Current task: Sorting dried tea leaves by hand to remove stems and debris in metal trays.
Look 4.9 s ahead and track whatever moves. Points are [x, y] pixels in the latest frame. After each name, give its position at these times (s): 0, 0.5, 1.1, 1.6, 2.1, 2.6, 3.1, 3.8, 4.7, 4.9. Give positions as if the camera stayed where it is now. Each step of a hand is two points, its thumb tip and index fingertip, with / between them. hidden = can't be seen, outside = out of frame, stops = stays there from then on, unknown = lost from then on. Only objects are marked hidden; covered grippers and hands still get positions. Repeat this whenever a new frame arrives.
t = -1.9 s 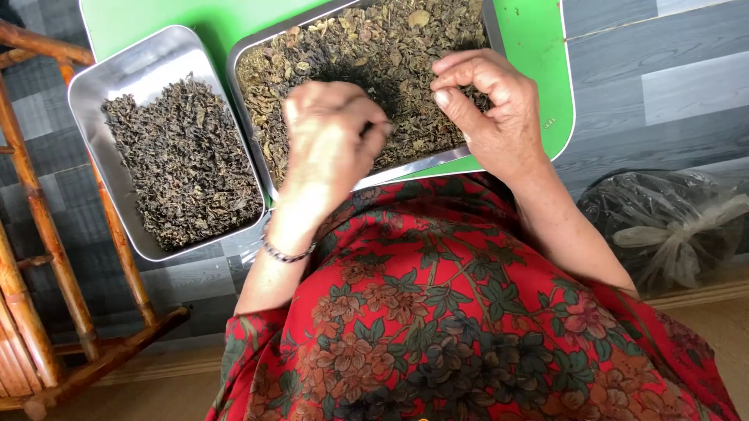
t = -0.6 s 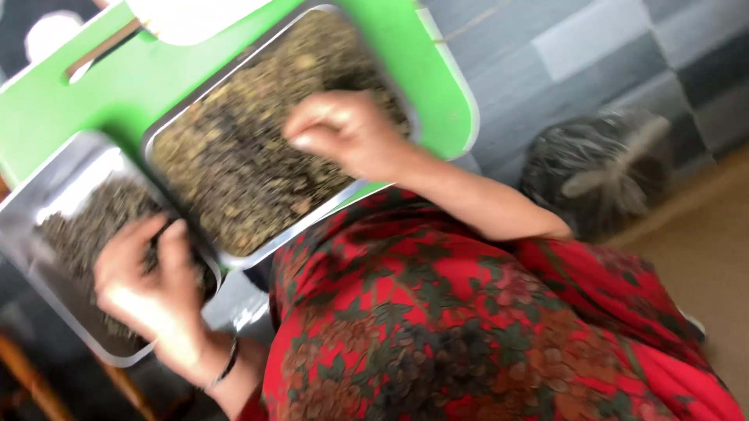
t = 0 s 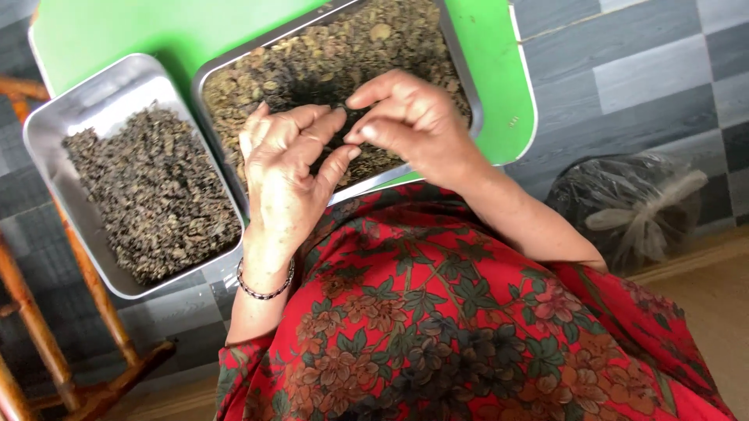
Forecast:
left hand: [355, 148]/[342, 114] [349, 157]/[340, 147] [159, 186]/[148, 185] [292, 96]/[291, 103] [363, 120]/[349, 102] [350, 112]/[342, 104] [291, 136]/[289, 120] [123, 204]/[111, 200] stops
right hand: [360, 129]/[351, 104] [352, 144]/[332, 114] [390, 158]/[384, 160] [375, 163]/[374, 165] [372, 168]/[373, 168] [367, 171]/[367, 171] [364, 168]/[365, 169] [356, 108]/[355, 114] [359, 124]/[340, 105] [353, 117]/[354, 112]

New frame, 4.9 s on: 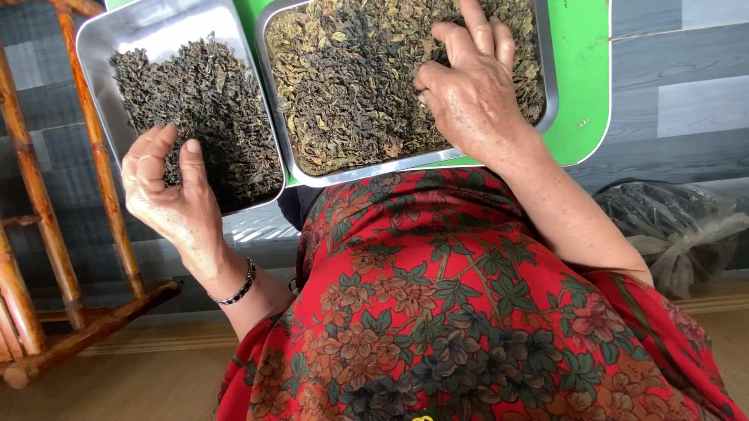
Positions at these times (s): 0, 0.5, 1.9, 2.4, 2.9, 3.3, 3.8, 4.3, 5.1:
small dried tea leaf with stem: hidden hidden hidden hidden [442, 75] [472, 77] [475, 79] [436, 104] [419, 113]
left hand: [186, 139]/[175, 130] [237, 125]/[222, 116] [202, 124]/[195, 122] [226, 128]/[212, 125] [394, 99]/[390, 80] [421, 120]/[405, 108] [423, 113]/[417, 105] [404, 105]/[409, 102] [410, 119]/[415, 108]
right hand: [424, 92]/[429, 87] [433, 74]/[433, 72] [423, 97]/[423, 87] [422, 81]/[428, 81] [453, 67]/[456, 58] [482, 72]/[484, 64] [486, 76]/[486, 69] [442, 104]/[448, 94] [423, 109]/[429, 78]

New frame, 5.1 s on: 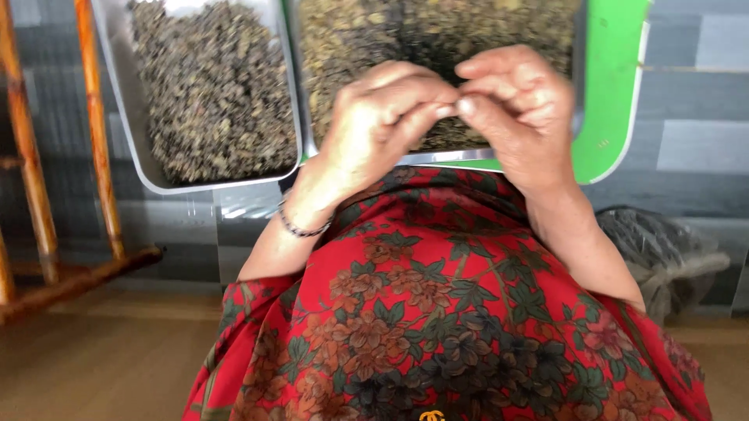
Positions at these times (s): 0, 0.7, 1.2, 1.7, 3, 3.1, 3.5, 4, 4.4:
small dried tea leaf with stem: [455, 103] [368, 88] hidden hidden hidden hidden hidden hidden hidden
dark curled tea leaf: hidden hidden hidden hidden [469, 72] [472, 73] [459, 87] [456, 102] hidden
left hand: [448, 107]/[454, 97] [356, 99]/[363, 89] [161, 114]/[163, 107] [223, 107]/[223, 111] [461, 85]/[468, 73] [458, 84]/[466, 69] [452, 100]/[461, 81] [453, 119]/[460, 100] [322, 85]/[313, 67]
right hand: [458, 100]/[469, 69] [373, 85]/[381, 76] [201, 69]/[211, 81] [456, 27]/[457, 35] [510, 86]/[509, 77] [504, 80]/[501, 65] [468, 82]/[460, 70] [463, 93]/[468, 95] [456, 89]/[458, 59]

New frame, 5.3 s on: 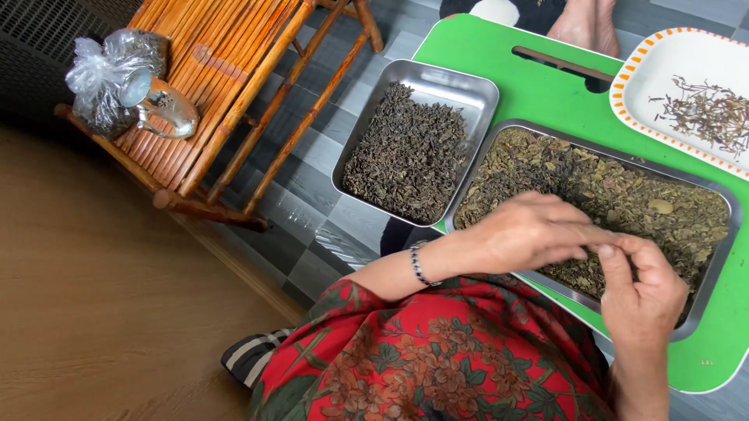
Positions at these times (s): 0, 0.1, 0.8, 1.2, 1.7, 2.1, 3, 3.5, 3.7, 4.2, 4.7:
pale green dried tea leaf: hidden hidden hidden [591, 234] [527, 179] [574, 200] hidden hidden hidden hidden hidden
left hand: [584, 255]/[610, 237] [594, 256]/[621, 242] [601, 268]/[610, 254] [585, 236]/[589, 222] [521, 178]/[521, 165] [569, 203]/[563, 193] [609, 213]/[612, 222] [591, 248]/[600, 234] [614, 253]/[619, 238] [620, 269]/[632, 262] [617, 257]/[634, 258]
right hand: [609, 245]/[613, 237] [616, 248]/[618, 240] [614, 254]/[607, 256] [619, 251]/[610, 254] [605, 252]/[602, 255] [650, 259]/[647, 264] [642, 276]/[647, 280] [643, 277]/[647, 281] [646, 277]/[648, 281] [649, 271]/[645, 259] [659, 265]/[650, 259]

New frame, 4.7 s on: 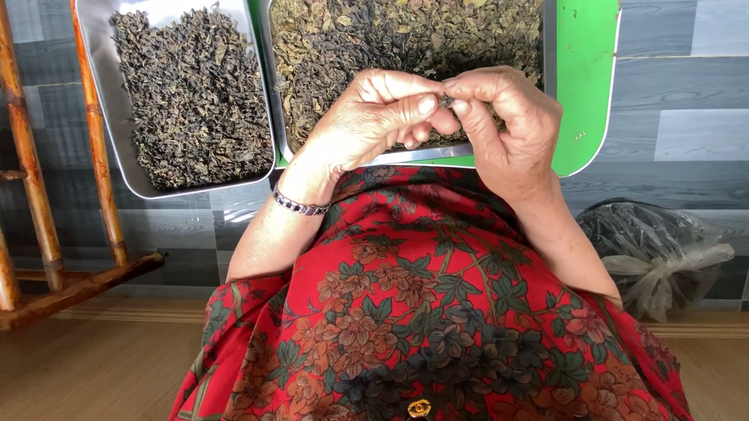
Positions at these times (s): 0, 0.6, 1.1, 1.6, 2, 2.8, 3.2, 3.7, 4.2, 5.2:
dark curled tea leaf: hidden hidden hidden hidden hidden hidden hidden [468, 89] [447, 91] hidden
left hand: [429, 106]/[447, 94] [419, 77]/[459, 89] [400, 91]/[426, 61] [175, 60]/[159, 19] [147, 67]/[141, 54] [430, 79]/[433, 89] [450, 93]/[447, 86] [458, 94]/[456, 89] [442, 85]/[456, 81] [148, 105]/[151, 115]
right hand: [460, 95]/[453, 91] [470, 86]/[457, 81] [473, 85]/[465, 80] [480, 81]/[476, 80] [487, 70]/[486, 69] [475, 90]/[467, 74] [474, 90]/[472, 72] [479, 90]/[478, 74] [474, 87]/[471, 79] [470, 89]/[452, 89]

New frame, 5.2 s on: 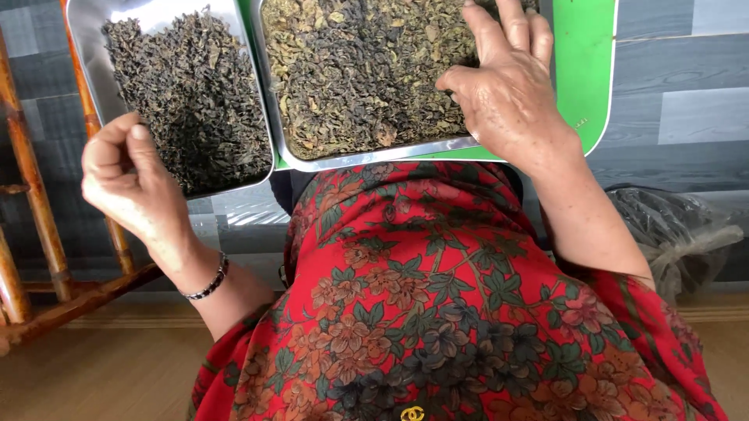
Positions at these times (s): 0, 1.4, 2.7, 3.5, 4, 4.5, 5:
left hand: [135, 122]/[140, 132] [464, 93]/[476, 64] [168, 116]/[155, 109] [166, 117]/[167, 116] [428, 130]/[432, 104] [416, 132]/[418, 117] [417, 130]/[419, 114]
right hand: [461, 87]/[443, 89] [470, 90]/[464, 71] [445, 109]/[434, 106] [434, 105]/[433, 97] [426, 113]/[428, 105] stops

